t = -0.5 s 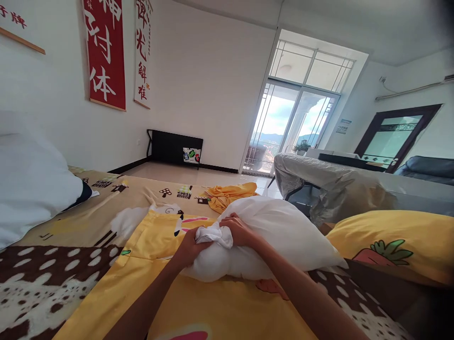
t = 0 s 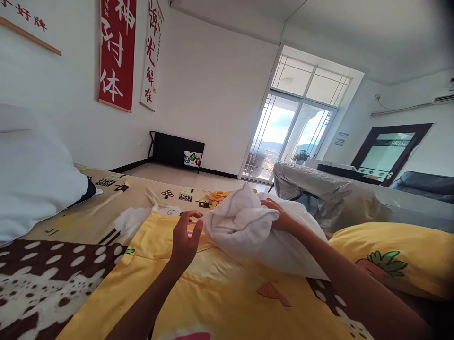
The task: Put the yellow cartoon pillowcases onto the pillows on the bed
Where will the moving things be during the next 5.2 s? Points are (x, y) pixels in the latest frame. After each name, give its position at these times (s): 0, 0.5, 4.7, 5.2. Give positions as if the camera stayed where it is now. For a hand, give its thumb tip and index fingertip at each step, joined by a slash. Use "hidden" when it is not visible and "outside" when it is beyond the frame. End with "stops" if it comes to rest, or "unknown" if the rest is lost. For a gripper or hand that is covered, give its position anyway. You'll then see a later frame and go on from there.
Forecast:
white pillow: (280, 242) (301, 241) hidden hidden
yellow rabbit-print pillowcase: (199, 288) (200, 285) (149, 272) (152, 270)
left hand: (201, 220)/(202, 218) (206, 276)/(212, 277) (198, 243)/(203, 229) (189, 245)/(191, 245)

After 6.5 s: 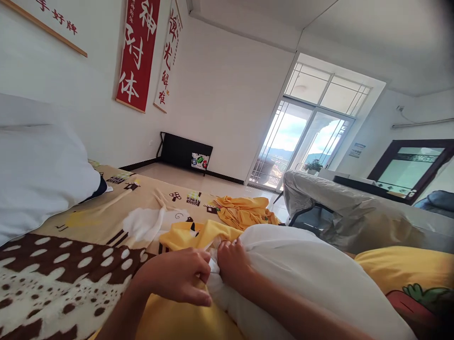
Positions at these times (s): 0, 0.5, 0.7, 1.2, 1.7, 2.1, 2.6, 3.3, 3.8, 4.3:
white pillow: (305, 279) (308, 291) (304, 289) (313, 290) (306, 285) (312, 283) (306, 285) (300, 282) hidden hidden
yellow rabbit-print pillowcase: (188, 312) (189, 303) (185, 304) (197, 314) (193, 303) (182, 277) (199, 308) (190, 294) (181, 280) (205, 292)
left hand: (207, 301)/(196, 288) (193, 277)/(196, 273) (194, 278)/(197, 272) (222, 286)/(221, 292) (216, 264)/(210, 273) (222, 322)/(220, 318) (225, 273)/(220, 282) (198, 242)/(207, 233) (228, 258)/(234, 259) (217, 240)/(216, 246)
right hand: (223, 257)/(222, 252) (219, 282)/(217, 250) (222, 291)/(209, 259) (198, 296)/(189, 289) (257, 329)/(236, 279) (246, 267)/(225, 255) (250, 324)/(234, 310) (229, 258)/(215, 247) unknown

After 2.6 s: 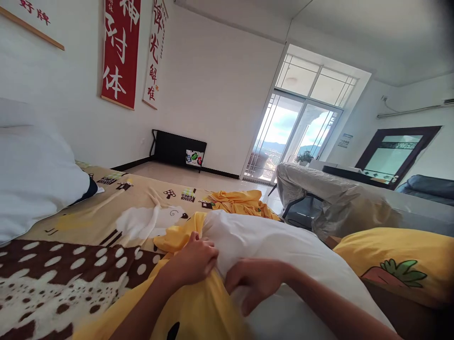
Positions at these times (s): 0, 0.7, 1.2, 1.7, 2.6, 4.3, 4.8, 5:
white pillow: (294, 269) (290, 267) hidden hidden (297, 265) (296, 259) (301, 263) (302, 264)
yellow rabbit-print pillowcase: (192, 297) (184, 286) (174, 274) (197, 282) (213, 264) (224, 265) stops
left hand: (217, 264)/(212, 273) (191, 237)/(200, 228) (220, 250)/(226, 250) (208, 233)/(208, 239) (182, 229)/(181, 238) (190, 235)/(187, 227) (184, 220)/(183, 217) (201, 220)/(198, 215)
right hand: (240, 307)/(225, 297) (221, 250)/(209, 240) unknown

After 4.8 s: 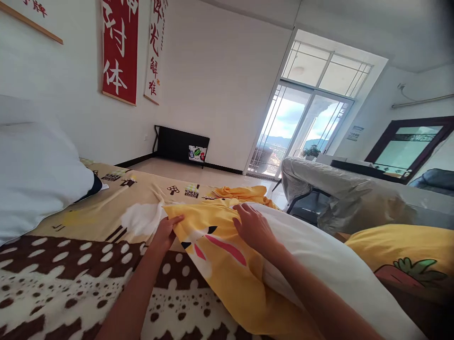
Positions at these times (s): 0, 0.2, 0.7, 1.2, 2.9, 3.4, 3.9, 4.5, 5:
yellow rabbit-print pillowcase: (231, 264) (233, 262) (244, 266) (247, 269) (244, 271) (242, 263) (244, 270) stops
left hand: (188, 216)/(186, 214) (205, 217)/(202, 211) (222, 224)/(221, 220) (230, 228)/(221, 235) (220, 235)/(213, 234) unknown
right hand: (236, 219)/(232, 212) (211, 219)/(206, 218) (226, 228)/(225, 234) (227, 230)/(221, 234) (223, 233)/(218, 234) (215, 242)/(215, 250) (230, 243)/(231, 256) (226, 235)/(225, 238) (233, 229)/(230, 235)

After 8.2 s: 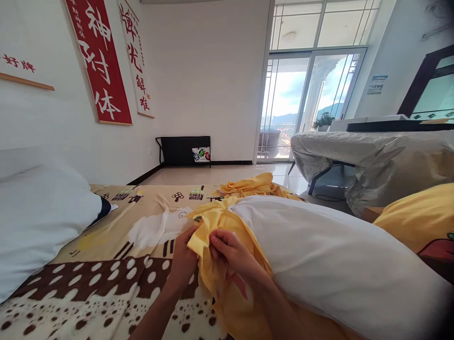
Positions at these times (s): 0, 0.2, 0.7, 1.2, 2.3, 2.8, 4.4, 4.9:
white pillow: (325, 257) (325, 257) (325, 257) (325, 257) (325, 257) (325, 257) (300, 261) (298, 262)
yellow rabbit-print pillowcase: (236, 276) (236, 276) (235, 277) (238, 275) (237, 274) (236, 275) (223, 267) (215, 275)
right hand: (208, 236)/(211, 248) (205, 237)/(210, 241) (205, 238)/(211, 244) (205, 234)/(209, 240) (211, 229)/(214, 237) (212, 228)/(214, 236) (237, 226)/(236, 224) (259, 297)/(265, 306)

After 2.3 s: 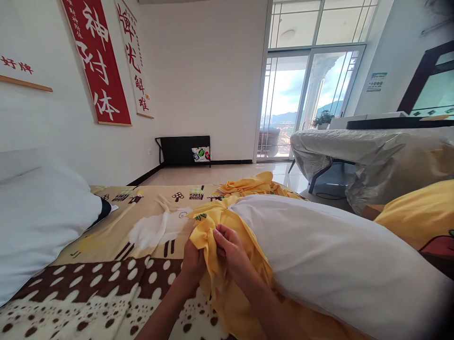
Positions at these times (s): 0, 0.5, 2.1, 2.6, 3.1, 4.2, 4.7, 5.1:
white pillow: (325, 255) (325, 255) (303, 259) (300, 260) (287, 265) (274, 272) (285, 269) (301, 267)
yellow rabbit-print pillowcase: (238, 274) (237, 274) (224, 267) (216, 274) (223, 273) (217, 272) (230, 259) (238, 260)
right hand: (211, 229)/(215, 237) (212, 228)/(214, 235) (238, 225)/(237, 223) (260, 296)/(267, 305) (237, 248)/(244, 246) (212, 213)/(219, 217) (233, 205)/(239, 210) (235, 210)/(247, 215)

